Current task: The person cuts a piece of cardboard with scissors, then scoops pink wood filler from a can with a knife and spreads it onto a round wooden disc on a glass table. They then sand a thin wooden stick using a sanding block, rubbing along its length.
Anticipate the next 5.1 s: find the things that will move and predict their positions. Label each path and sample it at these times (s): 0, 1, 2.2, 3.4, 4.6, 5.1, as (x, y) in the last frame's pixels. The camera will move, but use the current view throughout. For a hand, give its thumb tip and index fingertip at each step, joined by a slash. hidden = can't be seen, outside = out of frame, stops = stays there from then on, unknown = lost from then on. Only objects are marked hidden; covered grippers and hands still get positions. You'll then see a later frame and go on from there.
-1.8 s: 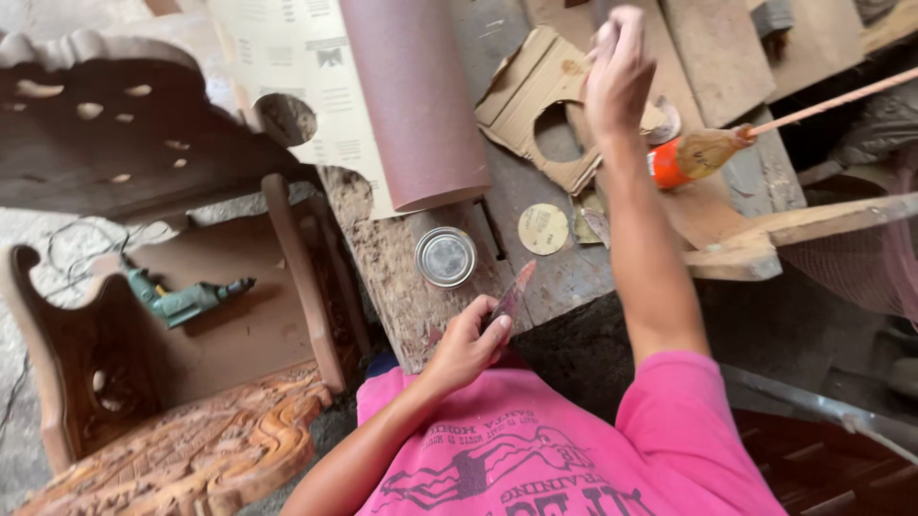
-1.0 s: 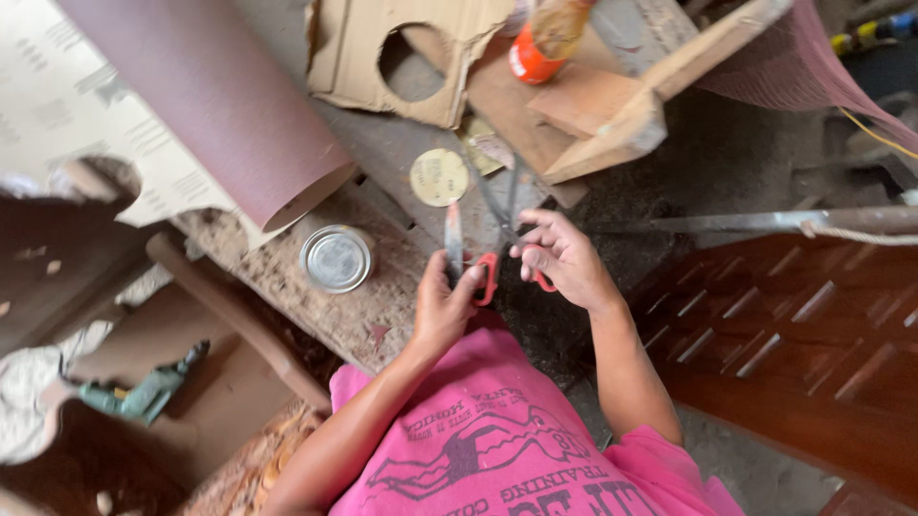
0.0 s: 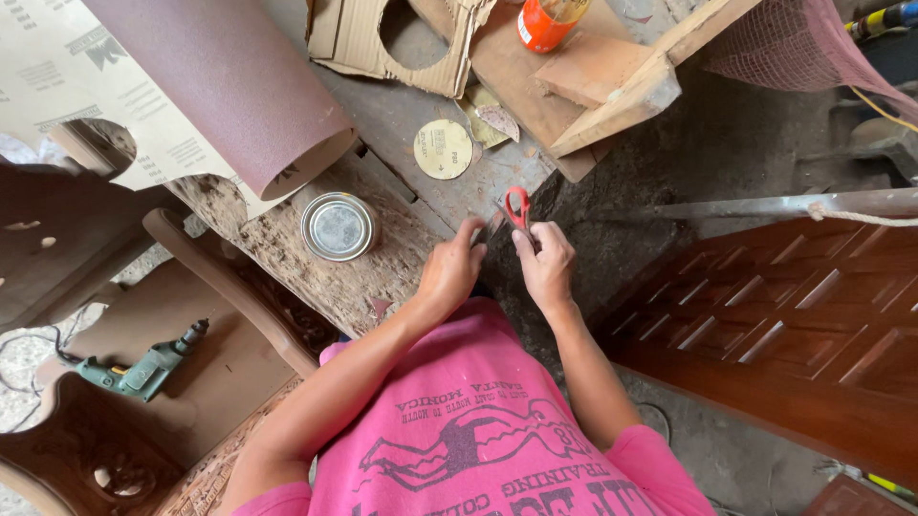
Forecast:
red-handled scissors: (524, 226) (529, 228) (541, 219) (543, 215) (531, 225) (549, 211)
right hand: (518, 233)/(529, 241) (524, 225)/(542, 234) (530, 221)/(548, 232) (527, 220)/(548, 229) (517, 228)/(538, 238) (535, 216)/(554, 230)

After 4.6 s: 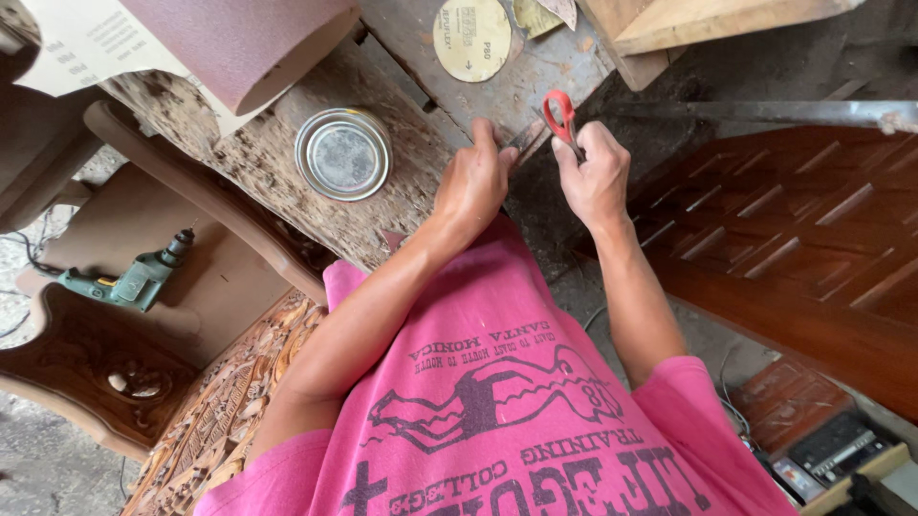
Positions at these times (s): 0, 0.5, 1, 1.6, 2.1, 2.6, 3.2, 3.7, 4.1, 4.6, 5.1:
red-handled scissors: (569, 138) (592, 121) (595, 130) (579, 131) (554, 148) (560, 143) (552, 147) (575, 131) (561, 143) outside outside
small knife with a black handle: (521, 145) (524, 137) (528, 133) (525, 136) (521, 143) (523, 141) (524, 141) (528, 134) (527, 134) (485, 123) (493, 117)
left hand: (514, 150)/(491, 138) (512, 150)/(490, 131) (491, 176)/(517, 133) (494, 181)/(511, 136) (493, 179)/(505, 142) (495, 176)/(505, 141) (497, 175)/(505, 138) (502, 170)/(508, 139) (500, 168)/(506, 138) (470, 143)/(462, 143) (490, 155)/(481, 153)
right hand: (553, 143)/(579, 156) (576, 128)/(599, 147) (574, 134)/(592, 144) (571, 134)/(591, 148) (554, 140)/(573, 159) (551, 144)/(574, 159) (555, 137)/(577, 157) (556, 139)/(579, 154) (555, 140)/(576, 154) outside (556, 94)/(557, 33)

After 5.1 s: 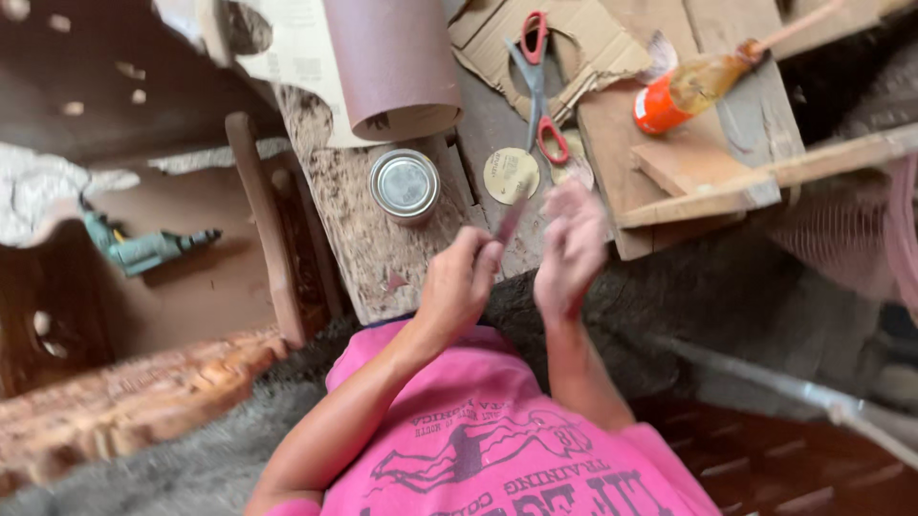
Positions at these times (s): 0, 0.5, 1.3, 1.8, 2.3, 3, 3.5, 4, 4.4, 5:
small knife with a black handle: (509, 225) (616, 258) (270, 412) outside outside outside outside outside outside outside
round pale yellow sandpaper disc: (509, 175) (525, 167) (175, 500) outside outside outside outside outside outside outside
left hand: (496, 249)/(490, 248) (518, 191)/(506, 136) (228, 500)/(188, 476) outside outside outside outside outside outside outside
right hand: (559, 219)/(573, 187) (618, 254)/(587, 261) (276, 421)/(272, 420) outside outside outside outside outside outside outside

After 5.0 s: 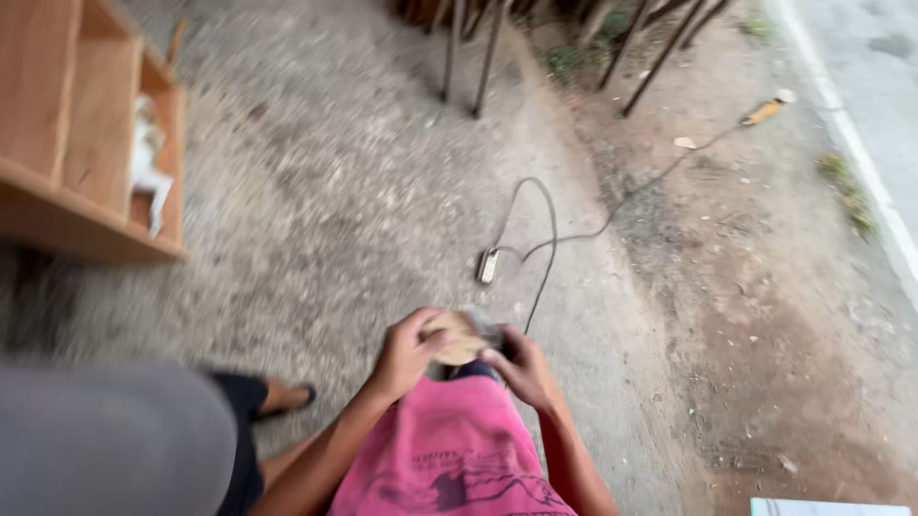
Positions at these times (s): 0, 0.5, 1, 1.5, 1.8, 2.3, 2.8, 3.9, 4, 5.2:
small knife with a black handle: (488, 333) (392, 120) outside outside outside outside outside outside outside outside
round pale yellow sandpaper disc: (453, 338) (363, 149) outside outside outside outside outside outside outside outside
left hand: (451, 332)/(448, 311) (385, 161)/(392, 158) outside outside outside outside outside outside outside outside
right hand: (483, 352)/(486, 339) (397, 134)/(403, 135) outside outside outside outside outside outside outside outside

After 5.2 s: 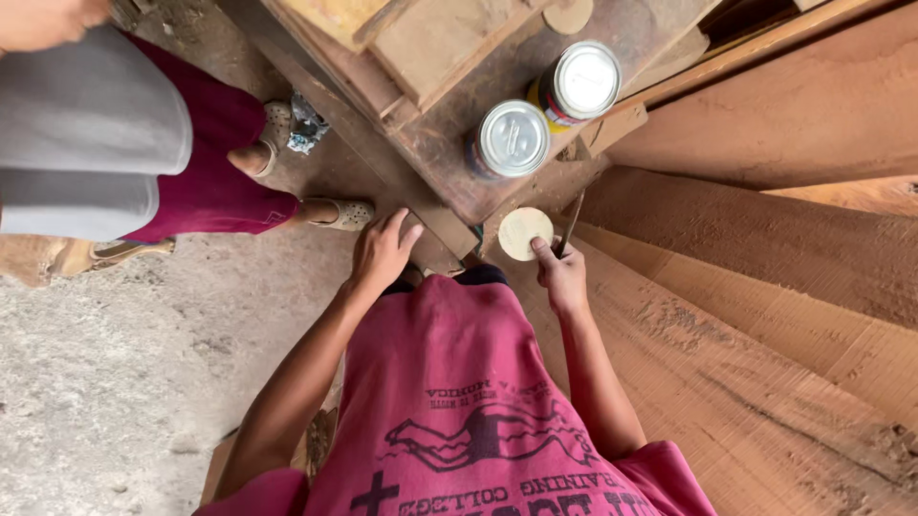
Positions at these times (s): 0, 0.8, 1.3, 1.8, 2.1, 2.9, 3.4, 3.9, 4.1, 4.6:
small knife with a black handle: (568, 229) (552, 180) (603, 168) (536, 110) (534, 114) (563, 124) (544, 205) (541, 206) (548, 211) (554, 197)
round pale yellow sandpaper disc: (525, 234) (534, 177) (505, 177) stops
round metal can lid: (514, 138) (500, 131) (495, 111) (446, 158) (425, 190) (430, 193) (469, 219) (481, 214) (479, 214) (500, 228)
left hand: (430, 221)/(410, 197) (508, 173)/(502, 91) (525, 138)/(496, 68) (471, 176)/(429, 127) (452, 199)/(406, 157) (460, 206)/(412, 158) (484, 220)/(466, 191) (496, 210)/(473, 187) (494, 210)/(471, 188) (522, 243)/(490, 194)
right hand: (532, 225)/(529, 236) (506, 173)/(513, 177) (591, 169)/(598, 153) (567, 113)/(579, 117) (557, 101)/(569, 105) (574, 128)/(571, 113) (544, 209)/(539, 191) (549, 207)/(526, 192) (554, 212)/(525, 184) (578, 202)/(556, 187)

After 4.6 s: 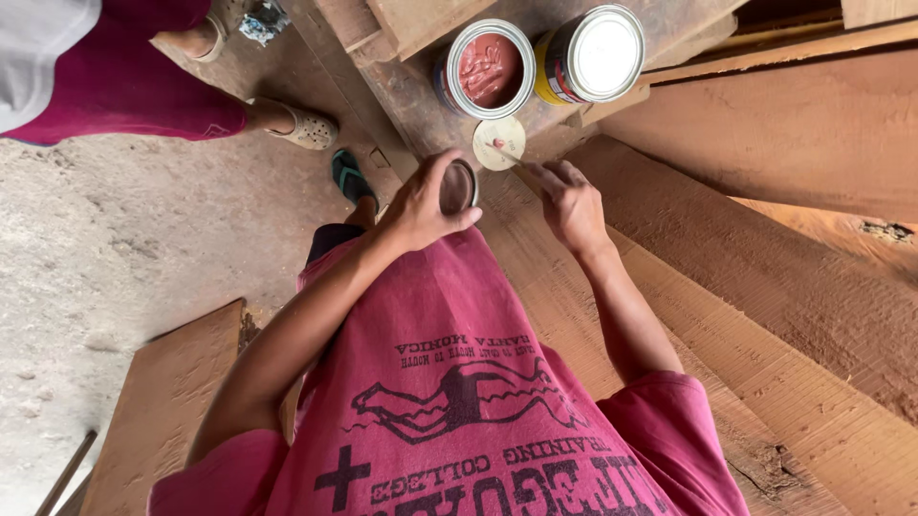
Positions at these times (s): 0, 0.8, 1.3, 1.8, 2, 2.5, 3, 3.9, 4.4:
small knife with a black handle: (522, 165) (534, 104) (510, 77) (530, 88) (537, 135) (486, 168) (482, 169) (468, 163) (470, 154)
round metal can lid: (456, 188) (420, 137) (387, 151) (393, 145) (400, 147) (423, 168) (426, 163) (472, 39) (470, 40)
left hand: (477, 210)/(453, 145) (430, 165)/(408, 96) (392, 171)/(372, 112) (403, 171)/(379, 104) (410, 165)/(394, 109) (442, 168)/(426, 128) (447, 167)/(422, 126) (519, 92)/outside (418, 182)/(406, 140)
right hand: (546, 176)/(526, 154) (556, 119)/(560, 106) (522, 53)/(552, 70) (547, 90)/(542, 77) (550, 139)/(548, 127) (490, 178)/(479, 158) (506, 191)/(479, 154) (473, 165)/(461, 142) (465, 144)/(450, 125)

